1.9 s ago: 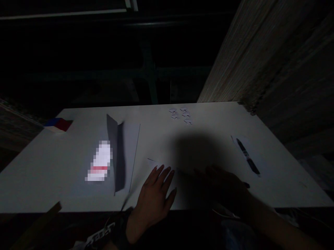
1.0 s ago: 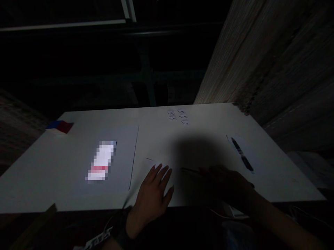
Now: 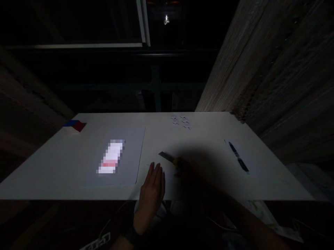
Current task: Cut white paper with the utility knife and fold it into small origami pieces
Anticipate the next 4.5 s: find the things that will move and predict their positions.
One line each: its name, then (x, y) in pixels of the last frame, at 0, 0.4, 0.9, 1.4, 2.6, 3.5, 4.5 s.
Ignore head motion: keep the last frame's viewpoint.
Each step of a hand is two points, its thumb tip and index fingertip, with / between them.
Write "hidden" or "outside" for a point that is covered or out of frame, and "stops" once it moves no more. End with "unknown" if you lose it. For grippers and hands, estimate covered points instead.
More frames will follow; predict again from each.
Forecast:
yellow utility knife: (177, 162) (181, 157) (180, 157) (175, 168) (202, 142) (182, 144) (185, 147)
left hand: (162, 179)/(164, 169) (167, 181)/(164, 171) (160, 180)/(167, 172) (162, 178)/(167, 177) (165, 164)/(168, 160) (170, 161)/(171, 165) (169, 161)/(170, 163)
right hand: (177, 174)/(175, 165) (183, 164)/(180, 162) (180, 170)/(176, 163) (176, 175)/(174, 170) (193, 151)/(192, 145) (172, 155)/(176, 148) (173, 157)/(177, 149)

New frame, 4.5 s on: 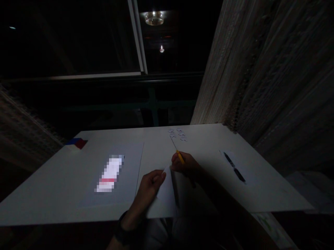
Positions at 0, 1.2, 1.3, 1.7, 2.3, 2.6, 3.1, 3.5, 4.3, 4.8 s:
yellow utility knife: (181, 159) (182, 157) (182, 159) (180, 159) (175, 165) (181, 166) (198, 180) (198, 180) (198, 177) (198, 177)
folded white paper: (167, 189) (162, 169) (163, 171) (164, 170) (171, 176) (169, 178) (171, 181) stops
left hand: (167, 174)/(168, 177) (154, 167)/(162, 167) (162, 170)/(163, 172) (164, 170)/(163, 175) (171, 187)/(172, 179) (172, 194)/(175, 184) (179, 197)/(178, 183) stops
right hand: (170, 170)/(174, 162) (173, 166)/(175, 162) (173, 168)/(175, 163) (173, 170)/(174, 165) (175, 178)/(173, 172) (181, 173)/(180, 170) (198, 185)/(187, 178) (198, 184)/(186, 176) (197, 181)/(186, 175) (197, 179)/(186, 175)

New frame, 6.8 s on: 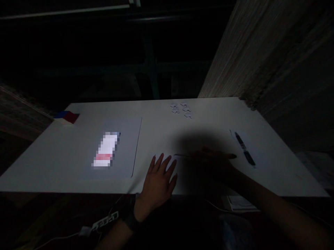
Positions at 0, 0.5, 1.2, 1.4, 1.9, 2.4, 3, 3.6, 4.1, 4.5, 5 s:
yellow utility knife: (205, 156) (208, 156) (212, 155) (213, 155) (214, 155) (217, 152) (176, 153) (179, 158) (180, 145) (179, 138) (174, 147)
folded white paper: (172, 162) (172, 163) (173, 163) (173, 163) (172, 163) (173, 163) (167, 165) (163, 165) (166, 162) (165, 157) (161, 156)
right hand: (199, 161)/(190, 158) (202, 161)/(192, 157) (206, 160)/(196, 158) (206, 160)/(196, 157) (209, 159)/(198, 157) (213, 155)/(203, 149) (175, 161)/(177, 157) (179, 162)/(176, 162) (177, 150)/(178, 154) (168, 146)/(171, 146) (167, 158)/(171, 153)

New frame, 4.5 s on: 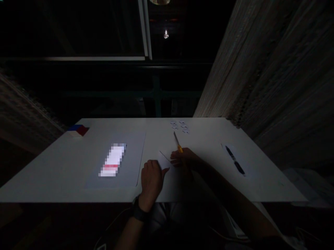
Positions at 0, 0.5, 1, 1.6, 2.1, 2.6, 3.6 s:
yellow utility knife: (180, 149) (176, 157) (180, 152) (180, 155) stops
folded white paper: (168, 167) (164, 165) (162, 150) stops
left hand: (165, 168)/(158, 165) (164, 162)/(160, 165) (165, 154)/(160, 161) (167, 155)/(165, 157) (169, 157)/(165, 160) (168, 157)/(165, 160) (170, 158)/(165, 163)
right hand: (171, 155)/(173, 156) (169, 167)/(173, 163) (171, 157)/(174, 160) (174, 163)/(173, 165) stops

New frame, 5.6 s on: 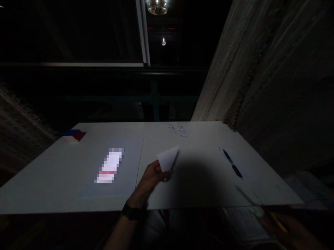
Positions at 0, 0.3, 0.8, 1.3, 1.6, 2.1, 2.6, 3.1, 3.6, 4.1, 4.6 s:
yellow utility knife: (271, 216) (197, 155) (183, 154) (185, 155) (181, 157) (191, 166) stops
folded white paper: (168, 159) (177, 165) (171, 169) (171, 167) stops
left hand: (172, 172)/(170, 167) (177, 178)/(172, 177) (165, 171)/(163, 167) (162, 169)/(162, 168) (161, 166)/(163, 163) (172, 164)/(177, 158) (173, 165)/(177, 161) (173, 165)/(177, 161) (173, 166)/(178, 164) stops
right hand: (252, 212)/(252, 215) (192, 168)/(191, 157) (178, 164)/(182, 162) (181, 164)/(184, 161) (180, 159)/(181, 159) (188, 170)/(179, 168) (185, 170)/(176, 169) stops

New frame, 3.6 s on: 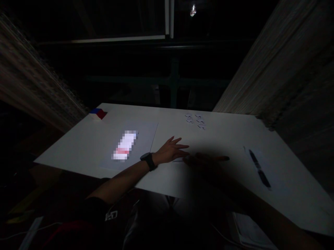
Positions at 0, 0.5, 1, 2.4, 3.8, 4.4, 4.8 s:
yellow utility knife: (201, 160) (202, 159) (203, 158) (206, 158) (220, 161) (226, 162) (247, 156)
right hand: (196, 165)/(186, 162) (195, 164)/(185, 161) (196, 163)/(187, 161) (201, 164)/(190, 160) (212, 166)/(200, 164) (219, 167)/(207, 163) (252, 163)/(243, 152)

